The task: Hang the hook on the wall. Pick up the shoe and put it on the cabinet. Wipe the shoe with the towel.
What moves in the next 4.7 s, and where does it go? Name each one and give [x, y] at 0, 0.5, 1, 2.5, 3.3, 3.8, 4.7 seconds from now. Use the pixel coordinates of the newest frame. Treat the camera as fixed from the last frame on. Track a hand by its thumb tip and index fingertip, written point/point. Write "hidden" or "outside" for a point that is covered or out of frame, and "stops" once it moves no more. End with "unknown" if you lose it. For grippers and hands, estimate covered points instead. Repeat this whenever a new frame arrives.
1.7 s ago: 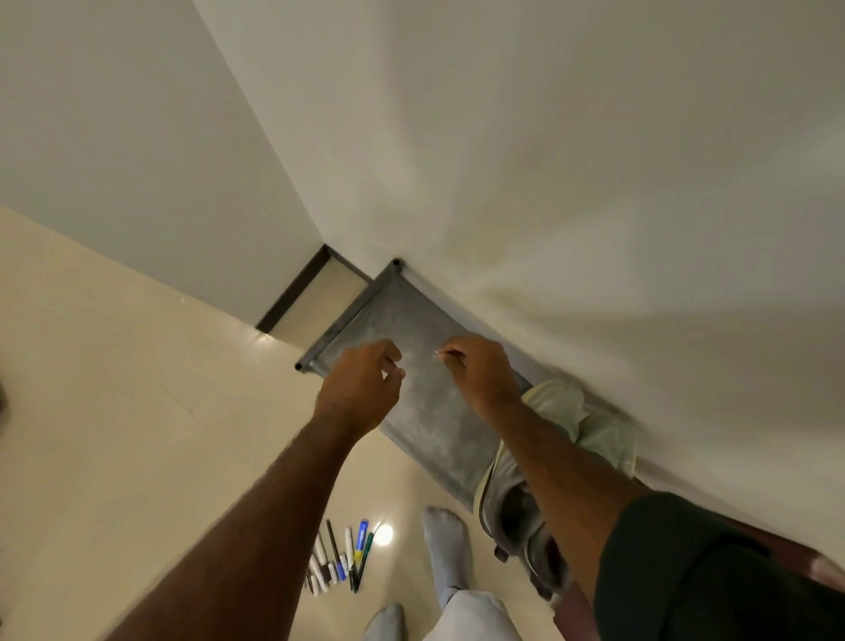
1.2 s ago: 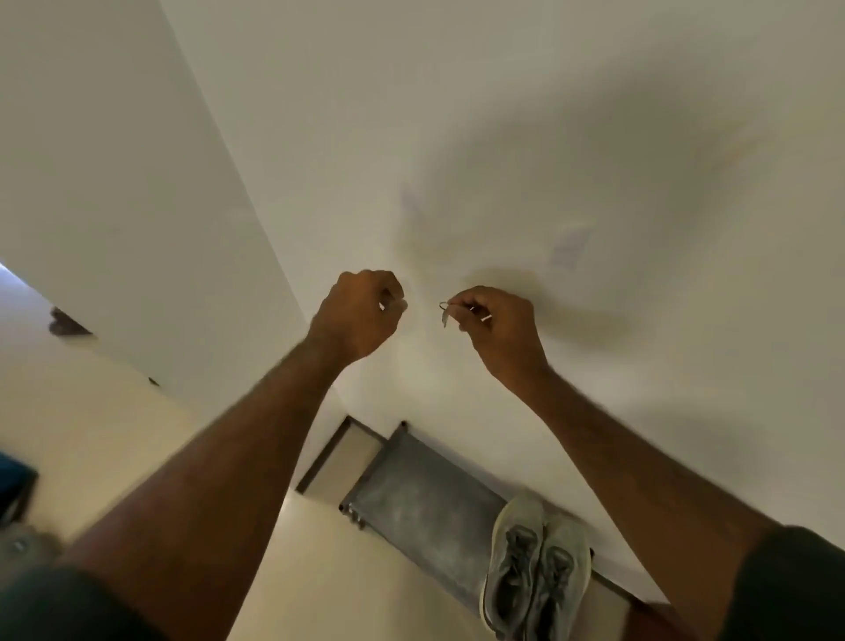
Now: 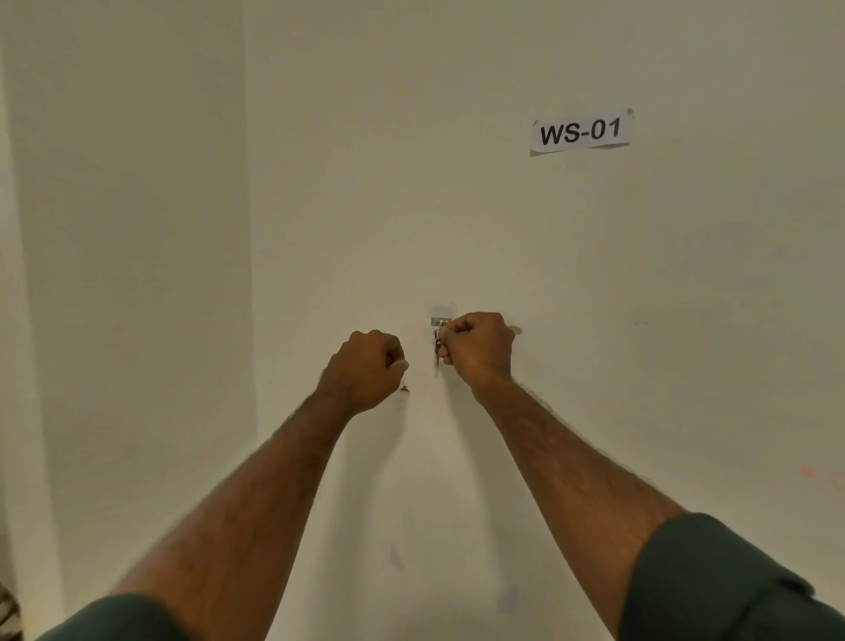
left hand: [401, 364]/[401, 370] [394, 374]/[394, 381] [461, 533]/[459, 541] outside unknown
right hand: [450, 336]/[444, 338] [445, 352]/[442, 357] [512, 569]/[511, 580] outside unknown

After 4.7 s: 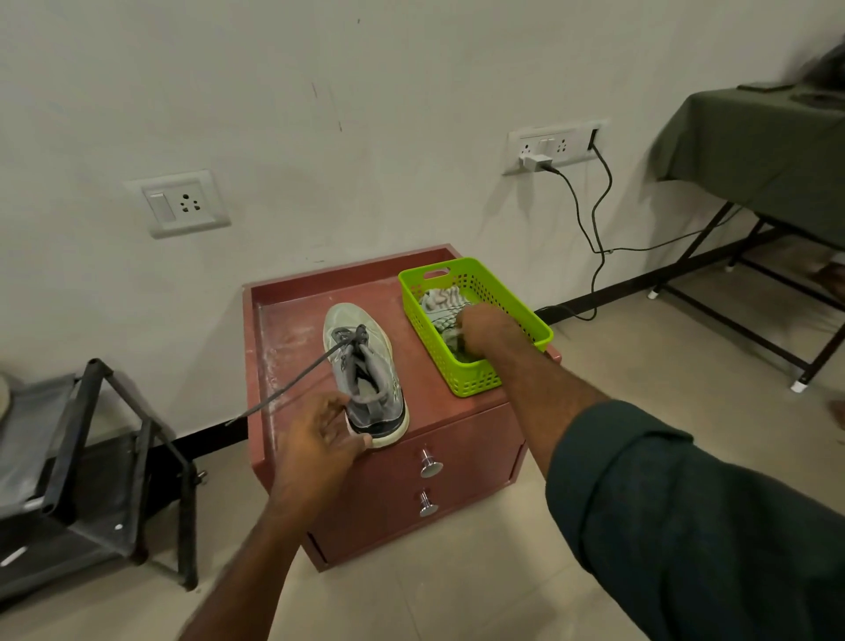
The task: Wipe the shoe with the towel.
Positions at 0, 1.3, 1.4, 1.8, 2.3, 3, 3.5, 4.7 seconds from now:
gray sneaker with cream sole: [366, 373] [351, 395] [347, 393] [353, 388] [341, 400] [336, 401] [342, 390] [324, 394]
gray and white checkered towel: [454, 337] [388, 492] [389, 430] [354, 436] [388, 408] [383, 409] [349, 429] [376, 420]
left hand: [369, 445]/[353, 404] [311, 420]/[300, 429] [314, 424]/[300, 433] [312, 427]/[302, 428] [305, 431]/[294, 430] [301, 433]/[292, 443] [302, 433]/[293, 441] [294, 434]/[291, 441]
right hand: [462, 343]/[466, 332] [395, 481]/[356, 484] [399, 423]/[374, 401] [389, 453]/[343, 425] [414, 425]/[378, 390] [404, 417]/[371, 384] [379, 445]/[339, 418] [395, 424]/[367, 389]

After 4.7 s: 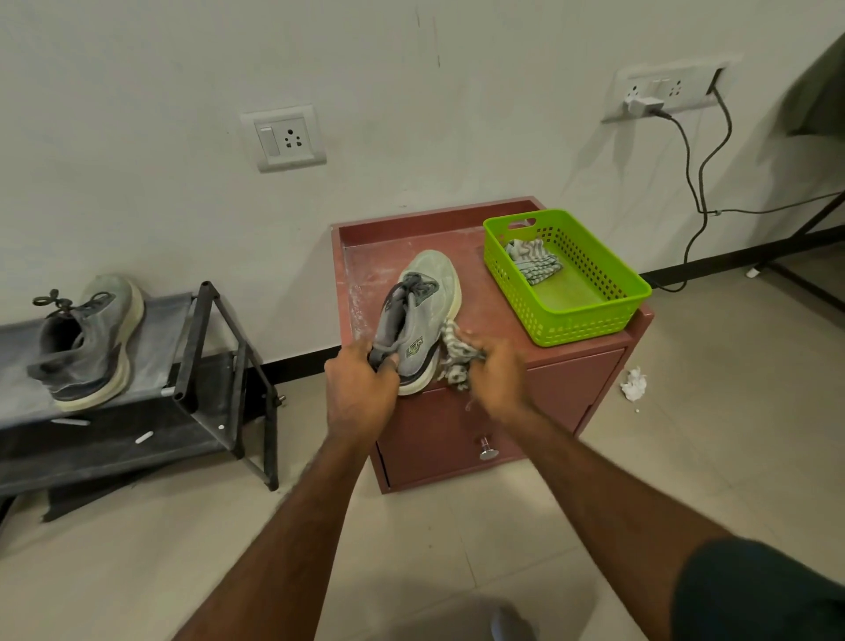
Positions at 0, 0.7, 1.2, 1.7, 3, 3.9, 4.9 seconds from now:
gray sneaker with cream sole: [417, 321] [425, 326] [421, 333] [426, 332] [452, 322] [464, 325] [457, 319]
gray and white checkered towel: [458, 355] [439, 347] [438, 335] [451, 338] [466, 330] [495, 404] [485, 327]
left hand: [389, 355]/[386, 360] [386, 359]/[389, 365] [388, 360]/[388, 365] [392, 359]/[389, 362] [436, 365]/[421, 337] [436, 359]/[431, 337] [459, 352]/[431, 312]
right hand: [477, 361]/[453, 325] [473, 358]/[447, 327] [465, 352]/[435, 329] [478, 352]/[450, 322] [493, 364]/[462, 320] [516, 403]/[493, 374] [487, 338]/[467, 308]

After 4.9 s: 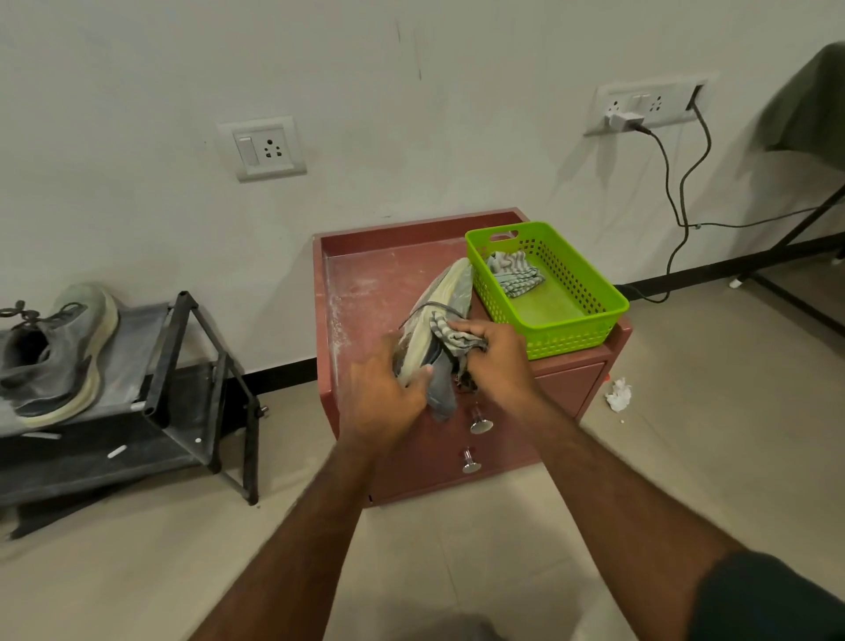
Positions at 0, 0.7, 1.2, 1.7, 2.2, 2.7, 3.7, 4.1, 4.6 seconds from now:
gray sneaker with cream sole: [429, 333] [403, 364] [399, 368] [399, 362] [404, 381] [385, 360] [403, 387] [400, 396] [396, 382]
gray and white checkered towel: [458, 341] [465, 366] [438, 368] [393, 378] [436, 328] [395, 379] [416, 358] [396, 360] [443, 327]
left hand: [431, 367]/[404, 326] [396, 396]/[376, 353] [394, 403]/[370, 357] [390, 402]/[371, 365] [393, 406]/[368, 361] [376, 394]/[357, 357] [403, 409]/[387, 350] [387, 405]/[381, 364] [381, 415]/[361, 372]
right hand: [460, 352]/[441, 321] [469, 351]/[476, 355] [460, 380]/[431, 344] [419, 387]/[383, 361] [450, 335]/[429, 305] [429, 394]/[394, 362] [444, 371]/[410, 342] [417, 367]/[382, 348] [461, 346]/[444, 312]

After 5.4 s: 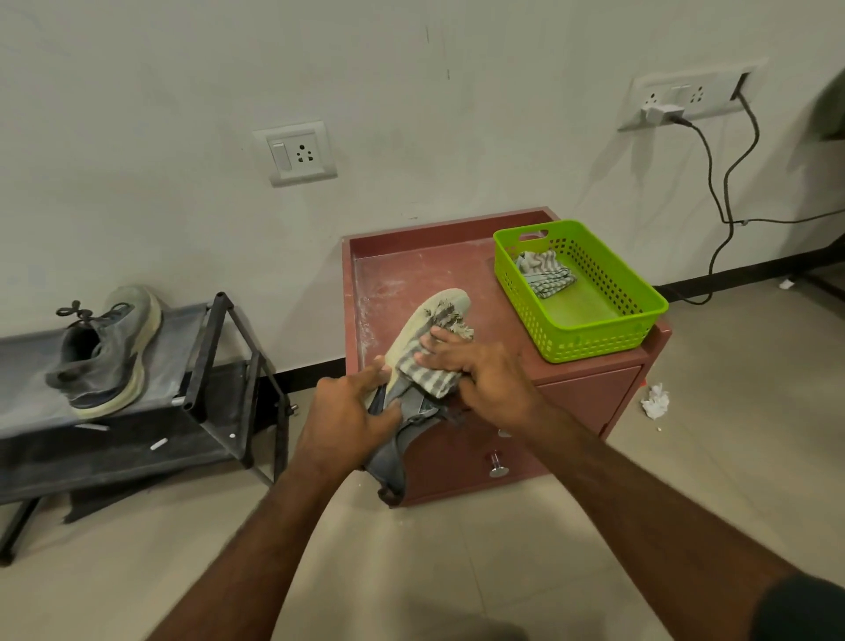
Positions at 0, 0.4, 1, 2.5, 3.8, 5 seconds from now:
gray sneaker with cream sole: [409, 394] [411, 382] [406, 384] [405, 373] [419, 383] [406, 395]
gray and white checkered towel: [436, 359] [475, 311] [447, 370] [432, 397] [438, 324] [422, 354]
left hand: [400, 405]/[384, 367] [417, 427]/[381, 364] [412, 427]/[380, 362] [407, 422]/[392, 370] [418, 432]/[407, 383] [404, 427]/[397, 376]
right hand: [471, 381]/[424, 358] [477, 345]/[452, 313] [484, 388]/[440, 359] [471, 411]/[420, 389] [470, 342]/[445, 306] [457, 370]/[418, 340]

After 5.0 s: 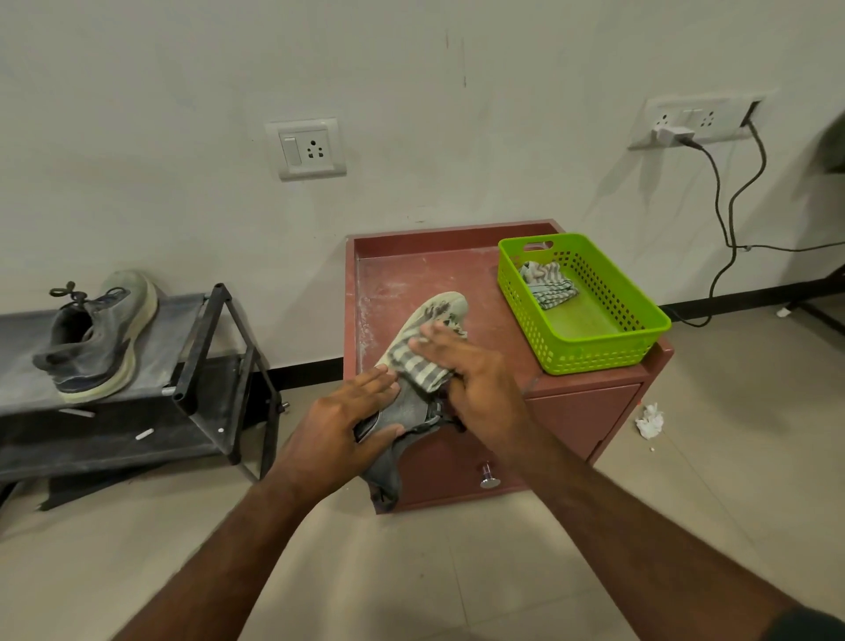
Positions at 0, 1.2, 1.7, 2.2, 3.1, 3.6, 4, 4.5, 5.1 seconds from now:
gray sneaker with cream sole: [407, 399] [423, 386] [415, 398] [412, 399] [432, 356] [424, 352] [420, 386] [412, 368] [429, 367]
gray and white checkered towel: [425, 358] [458, 321] [429, 356] [439, 368] [488, 354] [483, 359] [474, 339] [464, 327] [495, 325]
left hand: [403, 432]/[399, 380] [410, 437]/[408, 388] [407, 431]/[403, 384] [405, 431]/[404, 383] [399, 342]/[403, 350] [457, 395]/[436, 375] [358, 388]/[361, 382] [340, 356]/[349, 355] [416, 419]/[410, 360]
right hand: [460, 377]/[422, 344] [476, 348]/[445, 318] [456, 369]/[420, 340] [476, 386]/[431, 352] [496, 360]/[473, 347] [488, 360]/[468, 343] [481, 352]/[458, 329] [477, 337]/[466, 325] [505, 317]/[508, 330]

